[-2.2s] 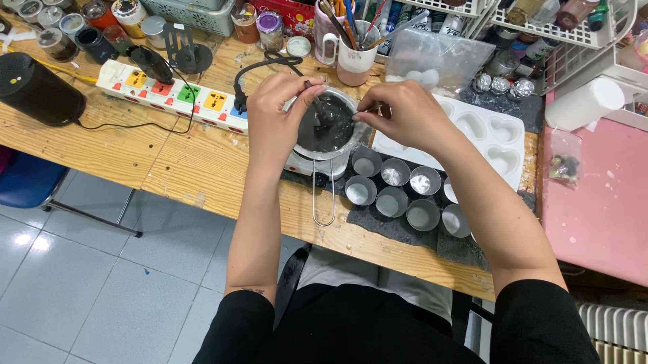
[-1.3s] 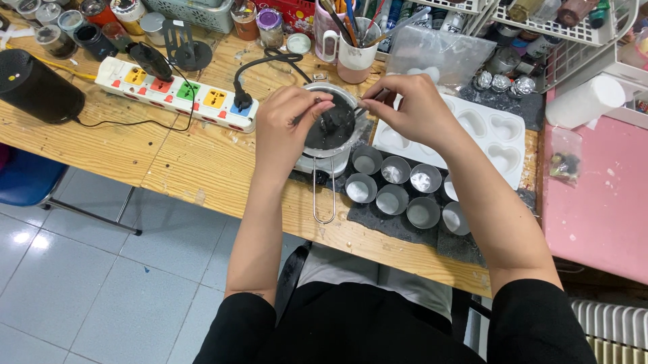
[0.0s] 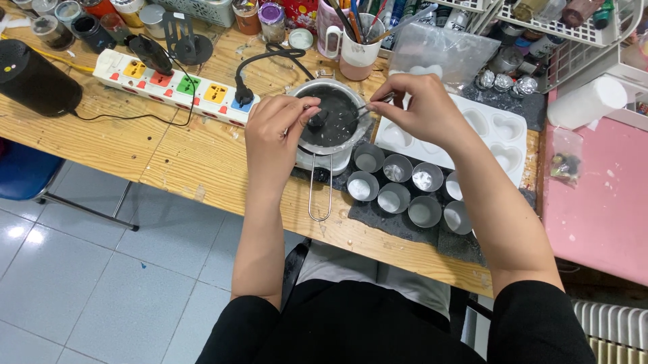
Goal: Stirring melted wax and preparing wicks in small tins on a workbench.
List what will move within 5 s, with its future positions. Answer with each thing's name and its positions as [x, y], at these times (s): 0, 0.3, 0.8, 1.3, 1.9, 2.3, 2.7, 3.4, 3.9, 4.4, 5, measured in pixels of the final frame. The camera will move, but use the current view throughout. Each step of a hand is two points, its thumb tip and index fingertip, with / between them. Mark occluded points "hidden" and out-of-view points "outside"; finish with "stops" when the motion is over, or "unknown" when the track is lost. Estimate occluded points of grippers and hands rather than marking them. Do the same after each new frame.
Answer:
metal stirring spoon: [314, 122] [312, 124] [313, 129] [316, 115] [326, 101] [318, 104] [313, 117] [311, 132] [297, 139] stops
metal tweezers: [376, 104] [384, 106] [393, 117] [401, 116] [357, 124] [400, 97] [408, 107] [399, 126] [388, 126] stops
left hand: [317, 111]/[315, 100] [316, 112]/[314, 102] [315, 118]/[313, 108] [317, 91]/[308, 84] [327, 71]/[316, 72] [321, 73]/[312, 72] [317, 98]/[315, 90] [307, 129]/[306, 119] [298, 163]/[276, 144] [312, 175]/[334, 186] [312, 168]/[314, 184]
right hand: [371, 108]/[377, 104] [387, 106]/[389, 104] [410, 114]/[410, 113] [408, 121]/[411, 112] [362, 135]/[365, 124] [411, 95]/[413, 93] [429, 103]/[428, 102] [414, 137]/[407, 128] [404, 134]/[392, 126] [396, 137]/[396, 133] [393, 139]/[393, 132]

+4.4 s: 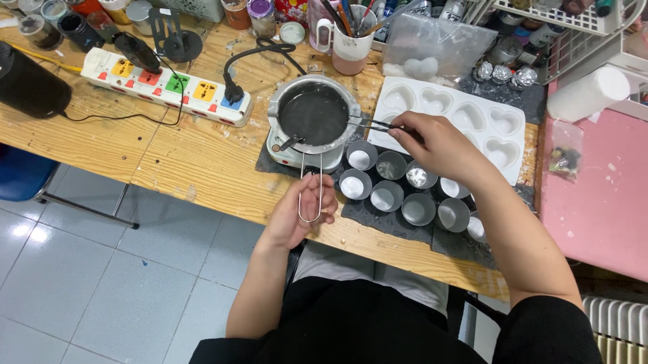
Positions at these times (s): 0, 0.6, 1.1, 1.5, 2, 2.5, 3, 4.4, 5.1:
metal tweezers: [384, 125] [383, 128] [384, 125] [394, 128] [390, 128] [383, 122] [367, 119] [382, 136] [317, 210]
left hand: [308, 174]/[330, 186] [307, 167]/[310, 184] [307, 166]/[309, 183] [307, 167]/[311, 183] [307, 167]/[309, 183] [307, 166]/[309, 182] [313, 168]/[316, 183] [281, 156]/[309, 173] [266, 162]/[278, 174]
right hand: [392, 135]/[393, 130] [390, 136]/[390, 129] [394, 132]/[390, 131] [398, 138]/[395, 130] [396, 137]/[392, 130] [396, 131]/[389, 124] [374, 127]/[378, 116] [394, 151]/[398, 152] [333, 197]/[337, 190]

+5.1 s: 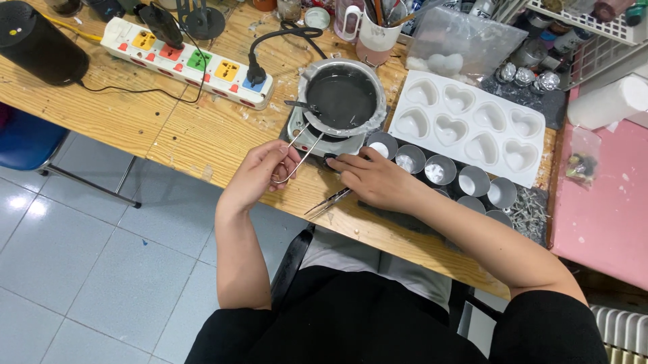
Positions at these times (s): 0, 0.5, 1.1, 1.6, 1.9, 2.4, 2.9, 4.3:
metal tweezers: [333, 199] [335, 202] [337, 200] [340, 197] [343, 198] [425, 124] [408, 105] [407, 105]
left hand: [286, 148]/[296, 161] [282, 146]/[290, 162] [284, 147]/[292, 162] [285, 148]/[293, 163] [284, 148]/[291, 163] [309, 157]/[333, 162] [311, 156]/[330, 167] [311, 157]/[328, 167]
right hand: [350, 187]/[355, 181] [357, 189]/[359, 183] [360, 196]/[354, 182] [361, 197]/[354, 180] [360, 200]/[361, 184] [428, 134]/[438, 138] [418, 115]/[410, 98] [418, 114]/[411, 98]

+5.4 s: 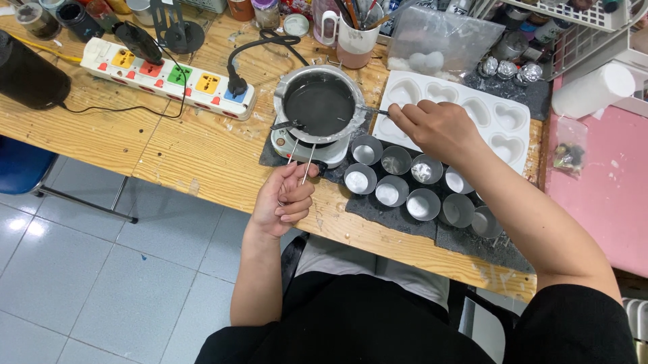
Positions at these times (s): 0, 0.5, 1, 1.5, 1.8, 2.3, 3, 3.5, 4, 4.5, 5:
metal tweezers: [380, 111] [381, 110] [370, 121] [401, 110] [387, 109] [378, 105] [377, 105] [373, 98] [373, 104] [382, 106] [383, 103]
left hand: [293, 163]/[309, 175] [294, 163]/[311, 175] [298, 162]/[315, 174] [299, 163]/[315, 174] [301, 164]/[318, 177] [301, 163]/[321, 177] [303, 163]/[323, 179] stops
right hand: [414, 122]/[396, 107] [394, 119]/[389, 114] [383, 129]/[376, 135] [405, 118]/[404, 110] [397, 117]/[396, 111] [382, 113]/[385, 115] [384, 113]/[394, 112] [379, 108]/[384, 105] [373, 109]/[378, 105] [385, 113]/[386, 112] [387, 110]/[390, 110]

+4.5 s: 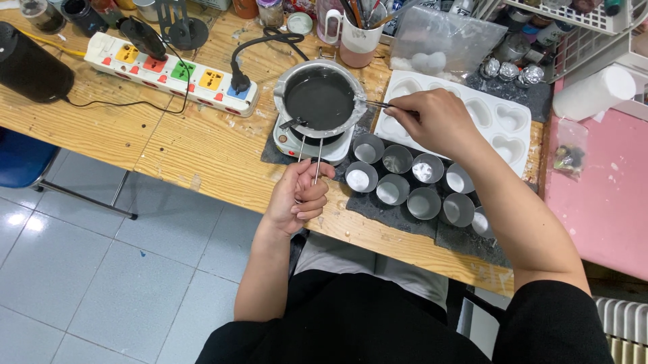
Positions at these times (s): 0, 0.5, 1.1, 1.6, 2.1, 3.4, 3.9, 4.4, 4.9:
metal tweezers: [386, 105] [387, 102] [385, 101] [385, 102] [389, 104] [380, 104] [388, 103] [386, 104] [406, 114]
right hand: [389, 112]/[390, 111] [391, 110]/[394, 109] [387, 110]/[387, 107] [387, 111]/[386, 109] [396, 111]/[392, 112] [381, 115]/[382, 110] [392, 114]/[390, 108] [387, 113]/[389, 110] [402, 125]/[402, 122]

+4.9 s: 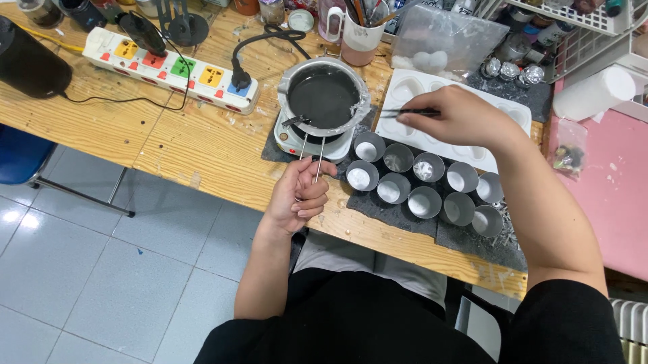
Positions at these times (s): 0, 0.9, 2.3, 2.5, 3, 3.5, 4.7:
metal tweezers: [407, 112] [403, 117] [386, 122] [383, 117] [382, 112] [398, 113] [395, 114]
left hand: [308, 157]/[332, 174] [308, 159]/[331, 175] [296, 152]/[322, 168] [296, 151]/[320, 167] [295, 151]/[319, 167] [296, 152]/[320, 170] [300, 154]/[322, 171]
right hand: [404, 123]/[403, 120] [396, 125]/[397, 117] [401, 133]/[395, 118] [414, 130]/[399, 112] [416, 117]/[398, 99] [401, 123]/[396, 117] [397, 122]/[392, 119]

